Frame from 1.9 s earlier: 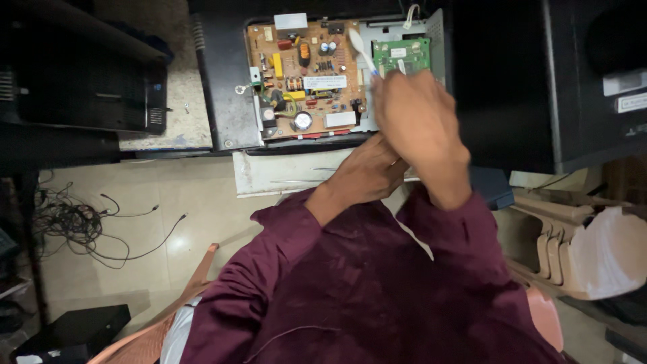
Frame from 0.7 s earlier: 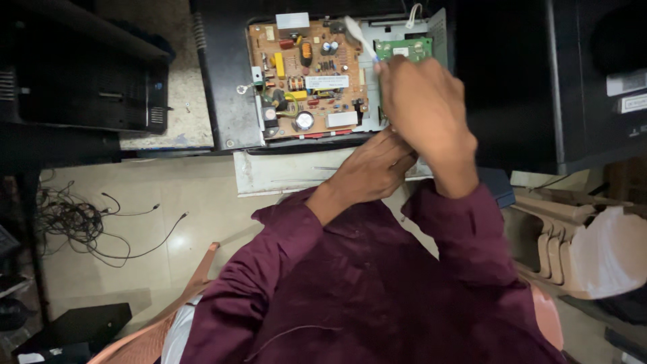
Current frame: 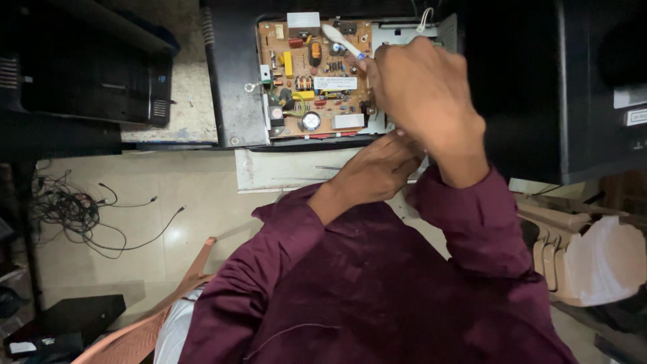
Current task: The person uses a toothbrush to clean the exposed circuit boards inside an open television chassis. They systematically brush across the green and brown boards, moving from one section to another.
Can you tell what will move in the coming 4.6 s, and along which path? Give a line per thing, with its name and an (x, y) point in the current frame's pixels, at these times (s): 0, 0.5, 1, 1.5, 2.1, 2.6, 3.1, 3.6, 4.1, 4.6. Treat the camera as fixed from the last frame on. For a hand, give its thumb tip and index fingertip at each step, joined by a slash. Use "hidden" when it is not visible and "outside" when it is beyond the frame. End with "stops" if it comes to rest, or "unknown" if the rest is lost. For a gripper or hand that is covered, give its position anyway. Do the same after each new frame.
white and blue toothbrush: (363, 58) (351, 53) (351, 69) (348, 39) (352, 45) (330, 27) (366, 4) (375, 43) (368, 57) (342, 64)
right hand: (360, 56)/(381, 68) (352, 53)/(373, 79) (349, 68)/(362, 93) (351, 42)/(363, 38) (356, 45)/(371, 43) (334, 28)/(351, 25) (368, 12)/(384, 0) (373, 44)/(390, 48) (361, 53)/(376, 54) (336, 56)/(358, 52)

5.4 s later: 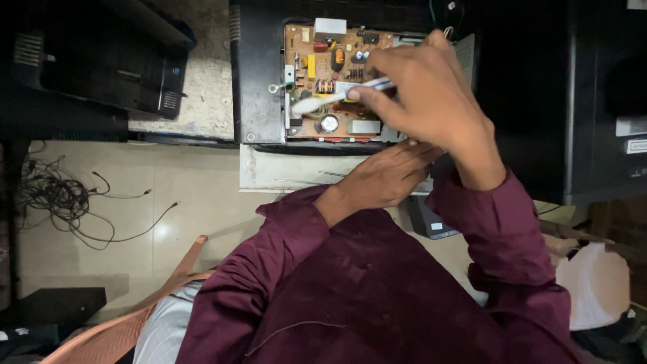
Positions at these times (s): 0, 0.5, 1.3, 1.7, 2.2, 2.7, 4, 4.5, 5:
white and blue toothbrush: (361, 90) (353, 99) (378, 126) (347, 112) (330, 122) hidden (348, 68) stops
left hand: (420, 178)/(424, 169) (416, 181)/(422, 171) (410, 186)/(415, 174) (426, 179)/(437, 157) (424, 172)/(438, 148) (420, 169)/(435, 145) (411, 183)/(420, 171) (412, 183)/(426, 169) (416, 180)/(429, 168)
right hand: (355, 90)/(376, 74) (345, 100)/(369, 81) (375, 127)/(401, 118) (353, 117)/(355, 112) (347, 123)/(356, 129) (319, 132)/(328, 127) (346, 65)/(375, 66) (350, 76)/(374, 74) (356, 74)/(378, 62)

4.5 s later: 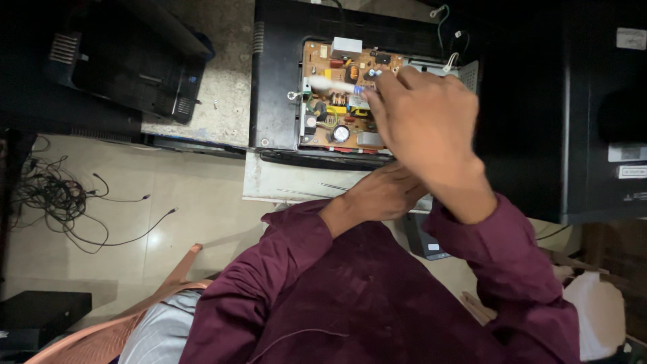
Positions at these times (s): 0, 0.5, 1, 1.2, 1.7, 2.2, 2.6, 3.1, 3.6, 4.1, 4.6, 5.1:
white and blue toothbrush: (364, 91) (365, 89) (411, 60) (409, 80) (424, 86) (420, 95) (442, 72) (411, 62) (437, 82) (422, 94) (413, 55) (383, 36)
left hand: (413, 199)/(427, 187) (417, 197)/(431, 185) (412, 197)/(430, 178) (413, 198)/(432, 177) (415, 195)/(436, 175) (417, 196)/(427, 184) (414, 193)/(430, 178) (411, 190)/(436, 172) (414, 191)/(431, 178) (411, 196)/(424, 182) stops
right hand: (364, 93)/(387, 93) (369, 92)/(390, 83) (410, 59)/(429, 60) (416, 77)/(434, 72) (433, 82)/(446, 78) (421, 96)/(445, 97) (442, 80)/(457, 87) (407, 62)/(432, 61) (436, 79)/(455, 99) (430, 96)/(441, 109) (449, 48)/(440, 47) (388, 32)/(392, 15)

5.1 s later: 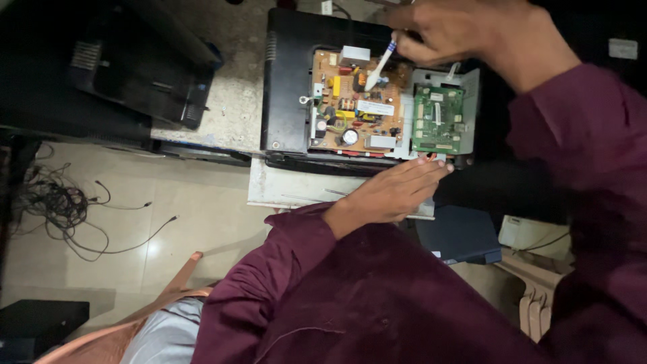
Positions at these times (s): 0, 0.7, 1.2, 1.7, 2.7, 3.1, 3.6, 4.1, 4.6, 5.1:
white and blue toothbrush: (393, 44) (461, 61) (408, 102) (386, 81) (351, 83) (348, 97) (345, 113) (344, 108) (341, 74) (347, 75)
left hand: (417, 194)/(433, 183) (418, 195)/(435, 180) (419, 198)/(430, 187) (417, 202)/(434, 189) (435, 192)/(456, 171) (436, 193)/(455, 167) (429, 194)/(448, 167) (423, 190)/(446, 168) (427, 192)/(445, 168) (430, 197)/(448, 177)
right hand: (399, 41)/(402, 26) (467, 65)/(498, 51) (435, 126)/(435, 101) (414, 121)/(405, 85) (363, 128)/(357, 90) (361, 131)/(358, 99) (360, 154)/(357, 118) (351, 146)/(353, 108) (356, 124)/(355, 76) (363, 115)/(359, 80)

